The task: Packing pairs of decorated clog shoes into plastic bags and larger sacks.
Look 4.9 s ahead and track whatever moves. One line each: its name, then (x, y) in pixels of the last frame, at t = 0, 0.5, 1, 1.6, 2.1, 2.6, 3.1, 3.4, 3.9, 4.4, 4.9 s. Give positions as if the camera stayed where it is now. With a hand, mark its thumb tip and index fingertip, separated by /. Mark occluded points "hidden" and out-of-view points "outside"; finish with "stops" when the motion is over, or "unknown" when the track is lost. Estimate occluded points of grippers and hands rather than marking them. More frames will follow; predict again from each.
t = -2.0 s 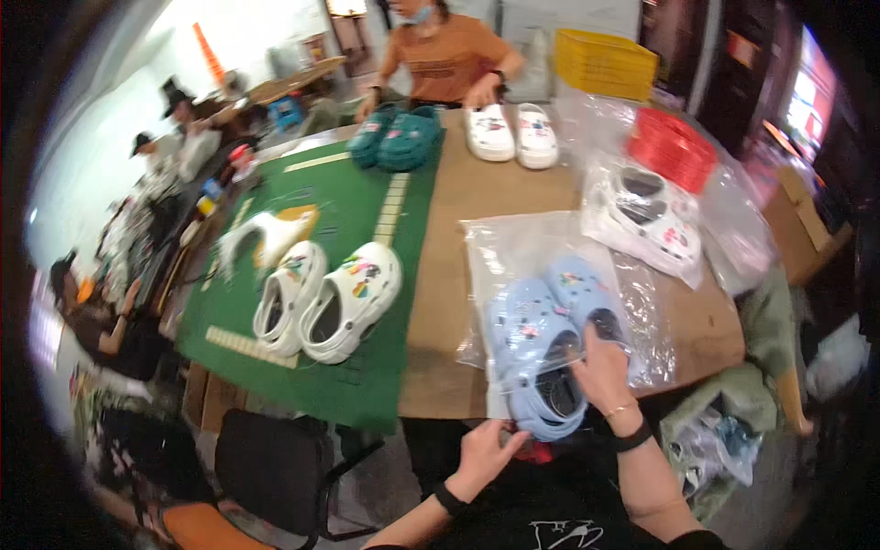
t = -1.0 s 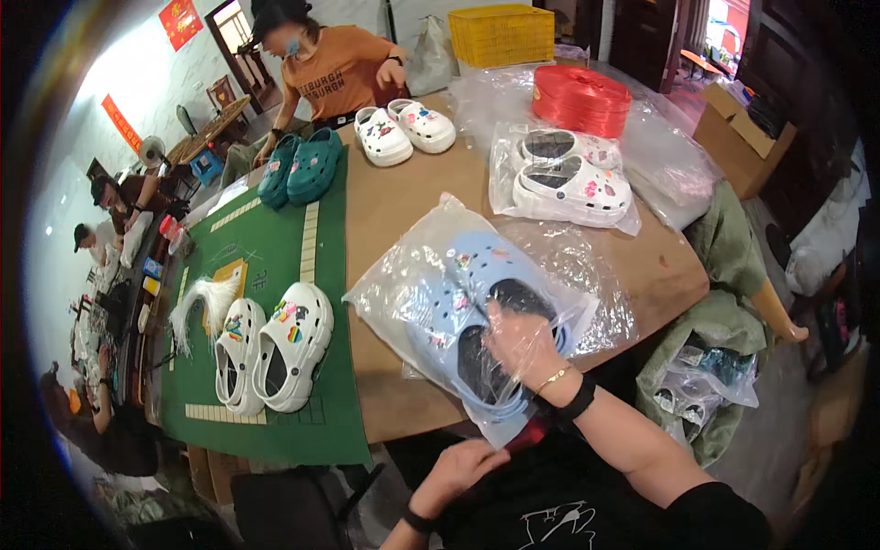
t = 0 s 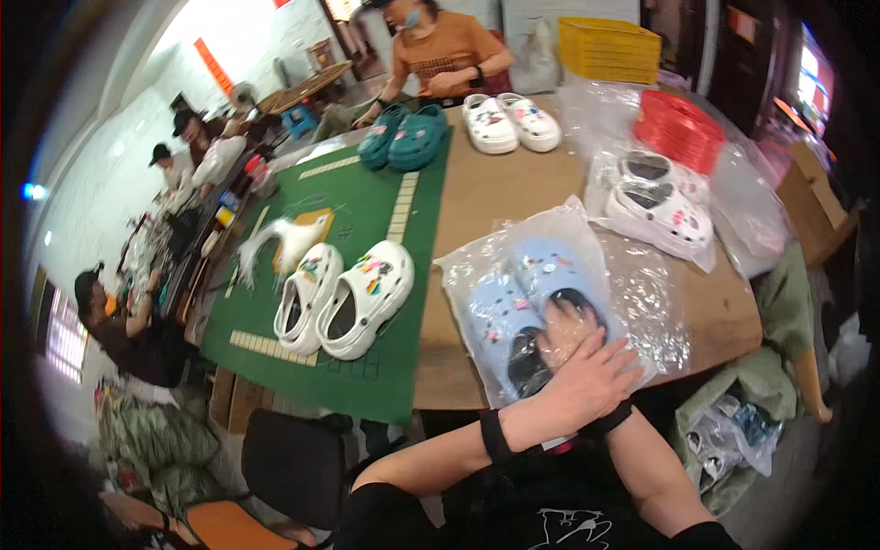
pair of light blue clogs: (533, 305) (540, 299) (538, 289) (537, 298) (568, 308) stops
clear plastic bag: (529, 302) (527, 314) (531, 311) (552, 327) (585, 321) stops
green woven sack: (732, 426) (732, 426) (732, 426) (732, 426) (732, 426) (732, 426) (732, 426) (719, 434) (751, 462) (742, 446) (747, 420)
bagged teal clogs: (753, 426) (753, 426) (753, 426) (753, 426) (753, 426) (753, 426) (753, 426) (753, 426) (753, 426) (753, 426) (746, 382)
left hand: (606, 398)/(626, 370) (561, 384)/(575, 348) (574, 383)/(576, 333) (530, 333)/(531, 294) (552, 307)/(557, 271) (547, 300)/(550, 260) (670, 443)/(690, 424) (668, 480)/(696, 469) (653, 500)/(671, 499) (703, 430)/(731, 402) (745, 328)/(741, 326)
right hand: (539, 340)/(548, 307) (561, 324)/(567, 295) (542, 309)/(555, 279) (535, 327)/(544, 301) (591, 404)/(596, 385) (754, 477)/(754, 471) (718, 460)/(723, 462) (697, 493)/(714, 493) (742, 539)/(744, 532) (758, 520)/(763, 516) (726, 407)/(732, 394)

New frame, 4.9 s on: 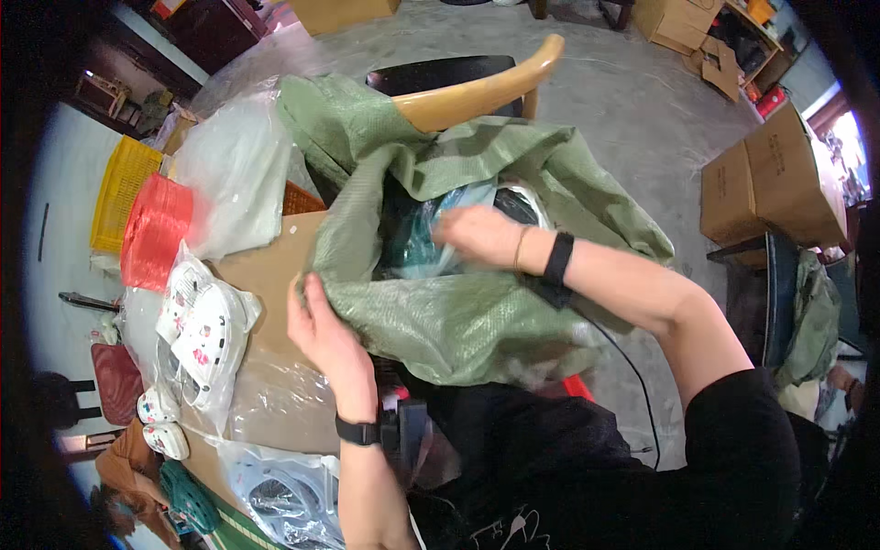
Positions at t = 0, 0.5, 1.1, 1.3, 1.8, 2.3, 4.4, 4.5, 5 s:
pair of light blue clogs: (282, 498) (282, 498) (282, 498) (282, 498) (282, 498) (282, 498) (313, 532) (313, 531) (320, 524)
clear plastic bag: (282, 492) (282, 492) (282, 492) (282, 492) (282, 492) (282, 492) (327, 540) (327, 539) (333, 534)
green woven sack: (481, 261) (443, 272) (462, 291) (510, 274) (484, 294) stops
bagged teal clogs: (426, 236) (391, 259) (417, 268) stops
left hand: (323, 278)/(326, 272) (273, 361)/(270, 345) (310, 350)/(290, 326) (378, 415)/(325, 389) (338, 534)/(304, 547) (401, 530)/(355, 514) (359, 533)/outside (357, 533)/outside (340, 541)/outside
right hand: (460, 254)/(445, 242) (396, 330)/(391, 327) (622, 305)/(631, 294) (627, 344)/(620, 326) (537, 352)/(506, 335) (351, 535)/(342, 523) outside/(390, 543) (439, 549)/(395, 545) (425, 502)/(389, 488)

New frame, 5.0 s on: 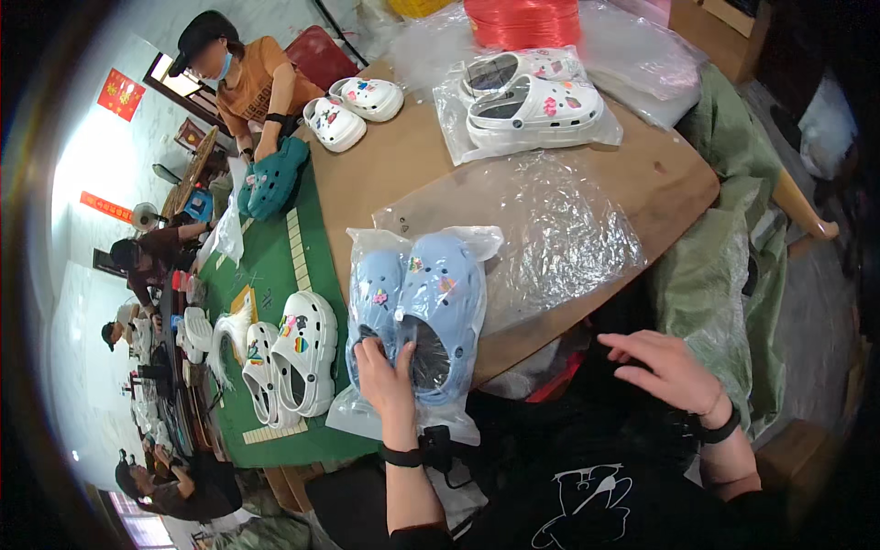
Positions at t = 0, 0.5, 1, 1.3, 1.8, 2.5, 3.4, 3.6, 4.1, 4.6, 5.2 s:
pair of light blue clogs: (415, 313) (411, 303) (403, 292) (412, 281) (411, 304) (413, 299) (416, 295) (425, 293) (385, 207) (752, 313) (758, 261)
clear plastic bag: (415, 333) (413, 313) (405, 305) (418, 295) (419, 310) (416, 313) (417, 310) (425, 306) (391, 221) (734, 300) (701, 272)
green woven sack: (718, 296) (718, 296) (726, 301) (737, 294) (732, 305) (732, 299) (724, 297) (728, 310) (735, 292) (753, 314) (748, 273)
left hand: (410, 345)/(380, 346) (393, 327)/(364, 328) (387, 326)/(358, 305) (416, 309)/(385, 284) (401, 386)/(356, 376) (347, 387)/(361, 374) (393, 378)/(371, 354) (397, 382)/(382, 349) (335, 156)/(333, 140) (743, 248)/(740, 215) (730, 299)/(731, 263)
right hand: (621, 373)/(609, 337) (813, 344)/(822, 332) (800, 365)/(799, 365) (789, 366)/(802, 358) (795, 365)/(809, 352) (792, 349)/(806, 335) (772, 360)/(787, 333) (783, 373)/(793, 352) (764, 370)/(781, 345) (798, 347)/(794, 337) (779, 337)/(776, 318)

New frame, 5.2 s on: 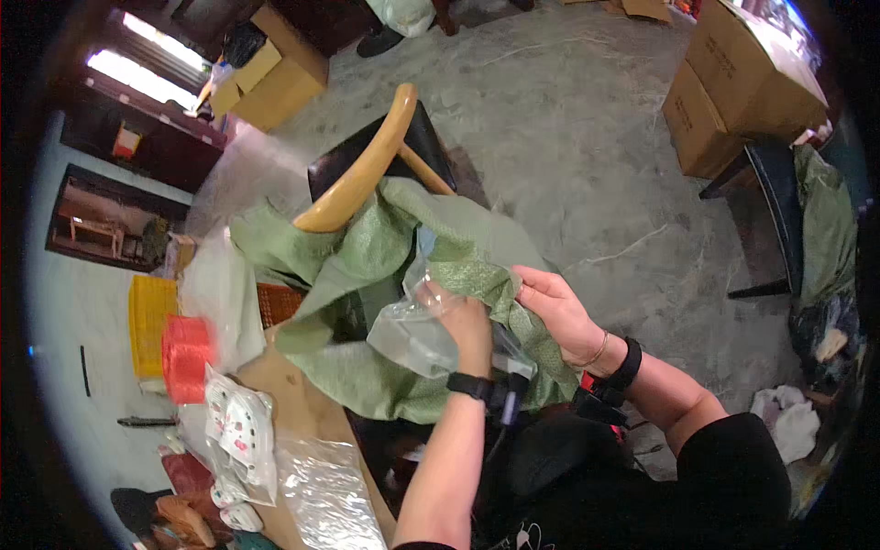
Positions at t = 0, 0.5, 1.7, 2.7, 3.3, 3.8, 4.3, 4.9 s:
pair of light blue clogs: (426, 254) (488, 289) stops
clear plastic bag: (424, 327) (482, 312) stops
green woven sack: (419, 302) (453, 299) (428, 356) (405, 407) (413, 402) (395, 407) (385, 402) (366, 412)
bagged white clogs with pink charms: (241, 433) (241, 433) (241, 433) (247, 427) (237, 455) (318, 421) (528, 325) (471, 344)
left hand: (464, 296)/(427, 281) (468, 347)/(467, 332) (374, 425)/(365, 423) (390, 411)/(370, 405) (381, 414)/(371, 408) (367, 430)/(343, 421) (315, 427)/(316, 417) (312, 417)/(309, 409)
right hand: (500, 294)/(480, 282) (567, 234)/(547, 228) (521, 435)/(513, 428) (254, 421)/(235, 414) (217, 422)/(211, 423) (279, 365)/(264, 368) (509, 399)/(509, 391) (449, 384)/(428, 377)

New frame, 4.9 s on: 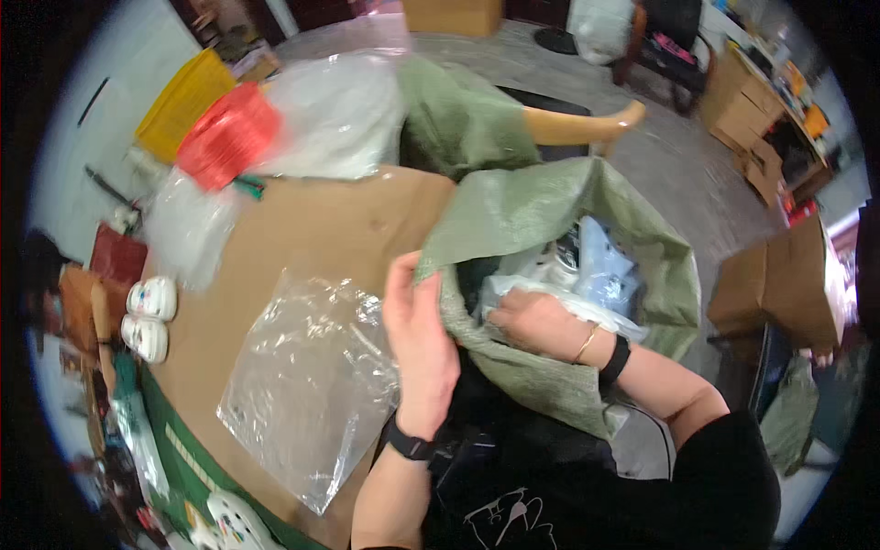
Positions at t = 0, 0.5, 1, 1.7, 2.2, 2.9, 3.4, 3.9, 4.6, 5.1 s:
green woven sack: (564, 289) (555, 278) (529, 307) (523, 335) stops
bagged white clogs with pink charms: (557, 305) (592, 300) hidden hidden (576, 366) stops
clear plastic bag: (309, 385) (309, 385) (309, 385) (324, 367) (301, 406) (258, 425) stops
white clog with green charms: outside outside outside outside outside outside (239, 544) (220, 450) (262, 433) (262, 433)
white clog with rainbow heart charm: (241, 522) (241, 522) (241, 522) (241, 522) (241, 522) (256, 522) (261, 520) (267, 451) (262, 391) (290, 363)
left hand: (434, 268)/(435, 257) (474, 267)/(472, 252) (468, 250)/(456, 240) (352, 451)/(323, 436) (314, 456)/(289, 440) (257, 545)/outside (256, 532)/(252, 537) (259, 477)/(248, 458) (306, 484)/(282, 476) (318, 464)/(294, 456)
right hand: (512, 329)/(498, 311) (532, 331)/(518, 302) (563, 302)/(551, 294) (515, 321)/(510, 316) (397, 429)/(358, 420) (374, 415)/(338, 399) (369, 423)/(335, 407) (364, 426)/(335, 407) (300, 404)/(284, 388) (283, 373)/(285, 356)

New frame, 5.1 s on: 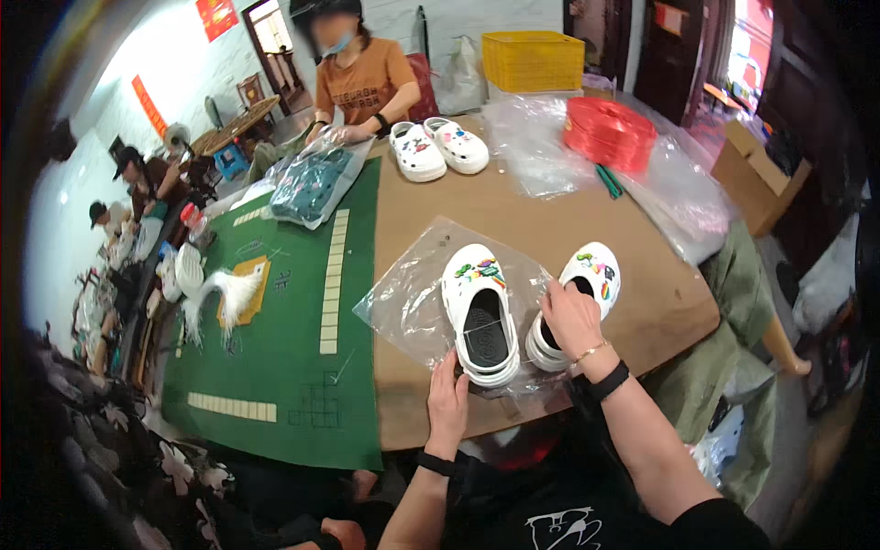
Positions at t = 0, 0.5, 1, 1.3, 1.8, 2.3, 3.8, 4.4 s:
clear plastic bag: (440, 302) (440, 302) (464, 305) (462, 307) (444, 300) (438, 310) (422, 327) (426, 315)
white clog with green charms: (480, 313) (477, 312) (608, 294) (611, 295) (570, 412) (542, 413) (494, 429) (494, 431)
white clog with rainbow heart charm: (575, 302) (535, 290) (658, 272) (659, 274) (580, 334) (557, 343) (528, 368) (531, 370)
left hand: (462, 376)/(450, 352) (471, 373)/(459, 348) (442, 355)/(437, 338) (469, 375)/(465, 356) (450, 364)/(450, 361) (455, 383)/(456, 376) (474, 372)/(479, 352) (518, 354)/(525, 336)
right hand: (542, 301)/(553, 294) (509, 310)/(515, 281) (642, 293)/(646, 261) (644, 295)/(675, 255) (633, 392)/(617, 362) (586, 396)/(565, 371) (511, 421)/(493, 400) (505, 424)/(482, 402)

